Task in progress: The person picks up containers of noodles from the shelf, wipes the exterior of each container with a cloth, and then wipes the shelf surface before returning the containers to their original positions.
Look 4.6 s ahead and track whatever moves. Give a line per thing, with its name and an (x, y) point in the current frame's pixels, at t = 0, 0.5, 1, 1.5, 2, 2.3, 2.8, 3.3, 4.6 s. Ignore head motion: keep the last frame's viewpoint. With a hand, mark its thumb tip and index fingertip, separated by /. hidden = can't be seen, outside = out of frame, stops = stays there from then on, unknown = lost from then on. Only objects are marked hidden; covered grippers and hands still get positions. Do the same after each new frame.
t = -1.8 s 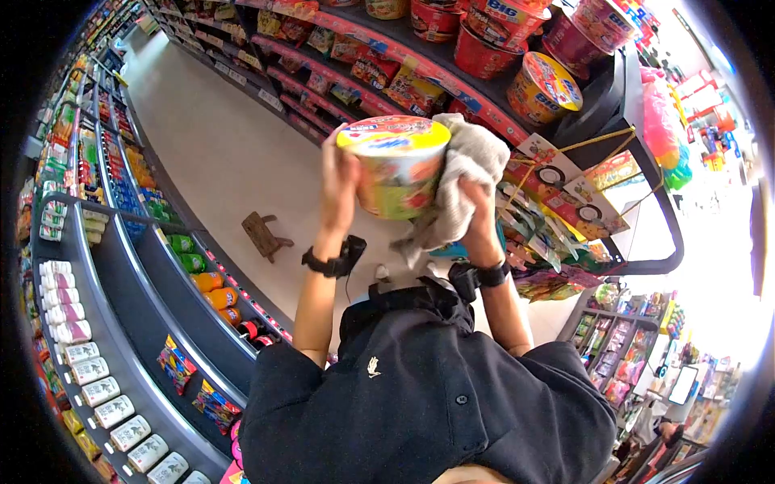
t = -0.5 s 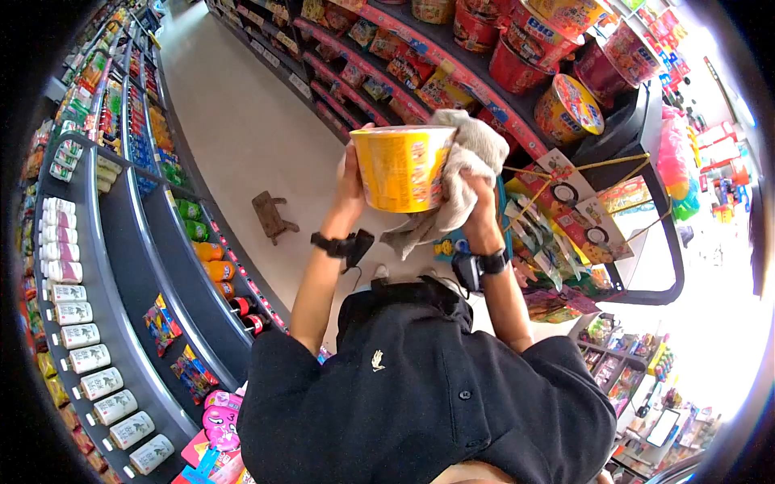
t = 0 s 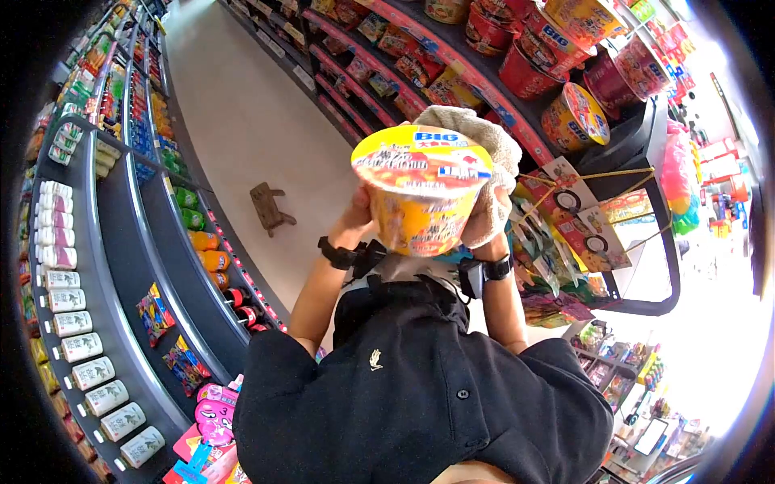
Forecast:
beige cleaning cloth: (488, 163) (478, 193) (491, 170) (466, 124) (476, 144) (512, 155) (464, 149) (500, 192) (522, 212)
yellow noodle bowl: (421, 188) (401, 177) (384, 178) (408, 183) (387, 148) (440, 134) (410, 105) (424, 76) outside
left hand: (346, 185)/(392, 151) (332, 195)/(361, 167) (338, 191)/(351, 148) (385, 216)/(355, 139) (335, 159)/(356, 131) (408, 176)/(387, 120) (377, 134)/(434, 125) (376, 77)/(401, 55) outside
right hand: (500, 180)/(462, 162) (446, 212)/(445, 190) (477, 202)/(476, 163) (451, 154)/(449, 126) (454, 181)/(466, 140) (498, 158)/(491, 134) (441, 184)/(462, 148) (482, 210)/(506, 178) (512, 231)/(533, 194)

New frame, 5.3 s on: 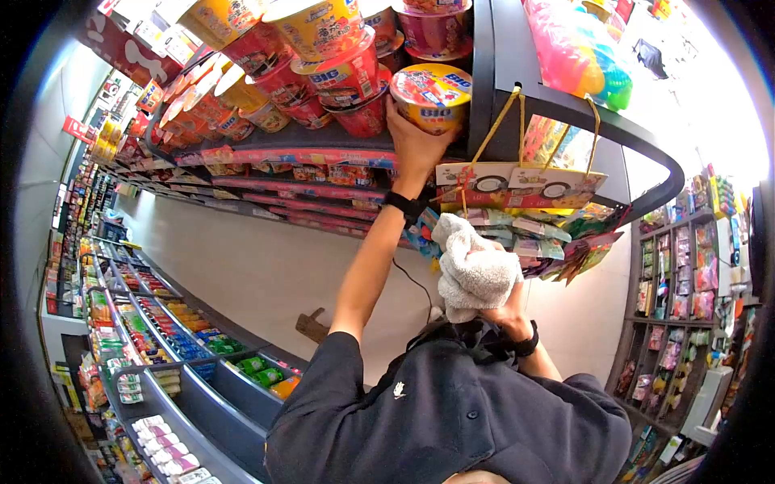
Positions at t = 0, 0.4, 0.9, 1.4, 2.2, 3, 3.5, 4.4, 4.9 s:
beige cleaning cloth: (475, 271) (489, 260) (461, 217) (414, 241) (362, 262) (392, 205) (394, 209) (400, 189) (404, 217)
yellow noodle bowl: (431, 97) (388, 111) (375, 237) (368, 263) (345, 321) (341, 257) (327, 259) (357, 252) (317, 282)
left hand: (453, 124)/(391, 91) (413, 149)/(338, 120) (323, 267)/(350, 228) (357, 283)/(335, 223) (332, 346)/(310, 296) (360, 304)/(297, 277) (330, 291)/(275, 265) (331, 327)/(305, 256) (316, 333)/(289, 277)
right hand: (461, 290)/(471, 251) (478, 276)/(485, 240) (460, 244)/(455, 211) (420, 283)/(409, 206) (366, 297)/(351, 260) (389, 215)/(373, 207) (387, 253)/(380, 232) (417, 219)/(380, 229) (401, 249)/(389, 241)

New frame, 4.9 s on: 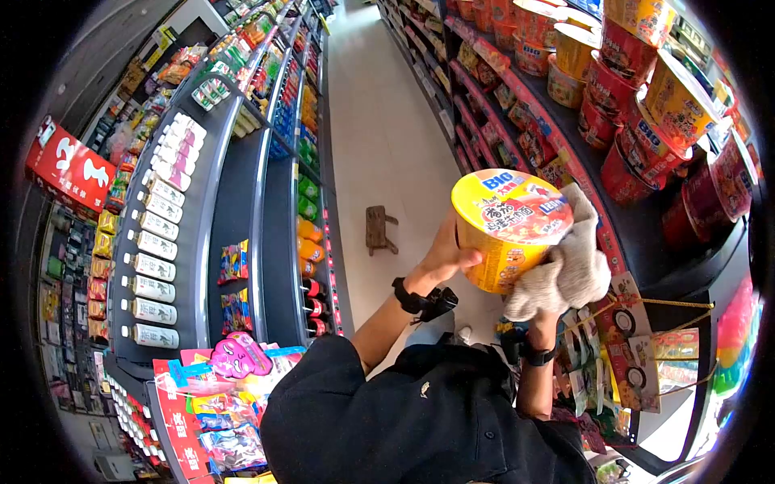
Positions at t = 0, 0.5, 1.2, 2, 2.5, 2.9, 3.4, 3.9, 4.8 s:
beige cleaning cloth: (572, 266) (561, 269) (547, 271) (551, 228) (565, 238) (550, 253) (545, 250) (571, 291) (592, 319)
yellow noodle bowl: (509, 227) (507, 229) (517, 203) (540, 160) outside (578, 9) stops
purple noodle bowl: (734, 174) (734, 174) (734, 174) (734, 174) (734, 174) (734, 174) (734, 174) (738, 181) (664, 178)
left hand: (473, 257)/(489, 195) (480, 245)/(490, 211) (470, 209)/(504, 199) (501, 164)/(537, 165) outside (586, 21)/outside (569, 51)/(567, 38) (744, 225)/(727, 150) (640, 213)/(665, 194)
right hand: (545, 279)/(542, 264) (517, 278)/(547, 254) (526, 280)/(553, 260) (529, 236)/(558, 215) (544, 234)/(583, 226) (538, 245)/(565, 245) (529, 248)/(559, 243) (555, 295)/(583, 279) (584, 322)/(605, 298)

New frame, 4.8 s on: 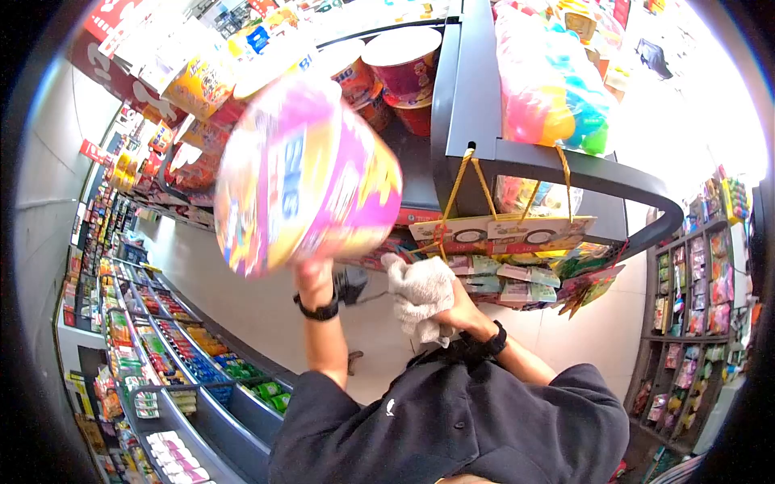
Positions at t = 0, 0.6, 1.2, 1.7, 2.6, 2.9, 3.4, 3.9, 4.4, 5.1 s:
beige cleaning cloth: (420, 295) (377, 267) (301, 358) (261, 351) (269, 407) (321, 334) (328, 319) (295, 318) (304, 334) (296, 364)
purple noodle bowl: (309, 179) (349, 302) (310, 357) (322, 377) (329, 371) (331, 369) (292, 331) (306, 349) (270, 350) (283, 334)
left hand: (291, 265)/(305, 204) (336, 359)/(331, 311) (326, 390)/(263, 346) (318, 409)/(273, 357) (349, 397)/(301, 363) (327, 413)/(295, 356) (299, 373)/(276, 344) (282, 369)/(300, 348) (268, 390)/(256, 347) (267, 368)/(274, 335)
right hand: (413, 308)/(412, 269) (377, 311)/(361, 280) (319, 386)/(291, 334) (279, 374)/(254, 342) (291, 417)/(253, 397) (340, 362)/(315, 327) (325, 351)/(320, 314) (309, 341)/(298, 326) (299, 354)/(290, 327) (301, 390)/(283, 348)

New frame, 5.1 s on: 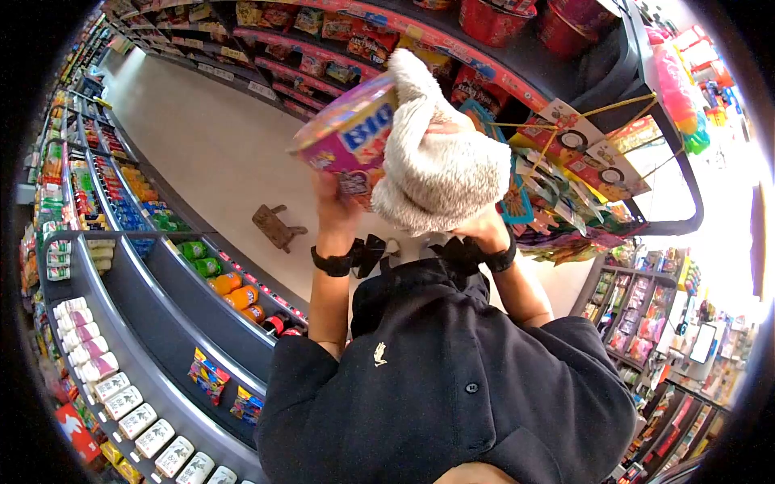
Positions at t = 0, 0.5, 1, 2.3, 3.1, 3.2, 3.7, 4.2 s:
beige cleaning cloth: (438, 163) (407, 165) (434, 150) (555, 198) (548, 212) (546, 214) (559, 201) (560, 167)
purple noodle bowl: (349, 136) (348, 113) (344, 119) (661, 23) (651, 28) stops
purple noodle bowl: (584, 10) (584, 10) (584, 10) hidden (604, 14) (609, 17) (608, 24) (545, 71)
left hand: (313, 174)/(330, 133) (304, 144)/(343, 110) (299, 159)/(336, 115) (675, 33)/(652, 3) (618, 16)/(614, 7) (621, 17)/(615, 9) (617, 23)/(613, 15) (540, 55)/(538, 45)
right hand: (412, 213)/(428, 130) (423, 187)/(411, 149) (434, 186)/(434, 137) (553, 221)/(563, 181) (549, 231)/(553, 193) (547, 232)/(550, 193) (559, 216)/(557, 180) (581, 165)/(557, 142)

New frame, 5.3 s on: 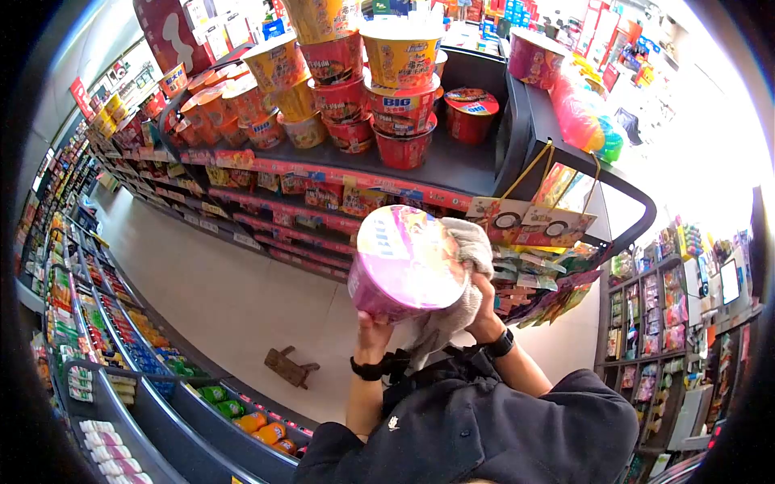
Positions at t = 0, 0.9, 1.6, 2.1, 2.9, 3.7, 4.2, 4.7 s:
beige cleaning cloth: (460, 284) (429, 253) (409, 250) (408, 244) (414, 248) (394, 291) (421, 255) (403, 253)
purple noodle bowl: (406, 263) (402, 305) (371, 308) (364, 324) (377, 317) (318, 305) (345, 292) (336, 292)
left hand: (359, 314)/(375, 271) (406, 343)/(347, 282) (372, 337)/(324, 286) (369, 357)/(317, 287) (389, 367)/(329, 300) (331, 337)/(309, 297) (316, 327)/(295, 283) (307, 332)/(326, 285)
right hand: (467, 267)/(444, 258) (429, 280)/(415, 270) (409, 287)/(395, 265) (417, 286)/(404, 261) (424, 286)/(406, 258) (387, 327)/(380, 280) (409, 282)/(397, 250) (419, 264)/(395, 236)

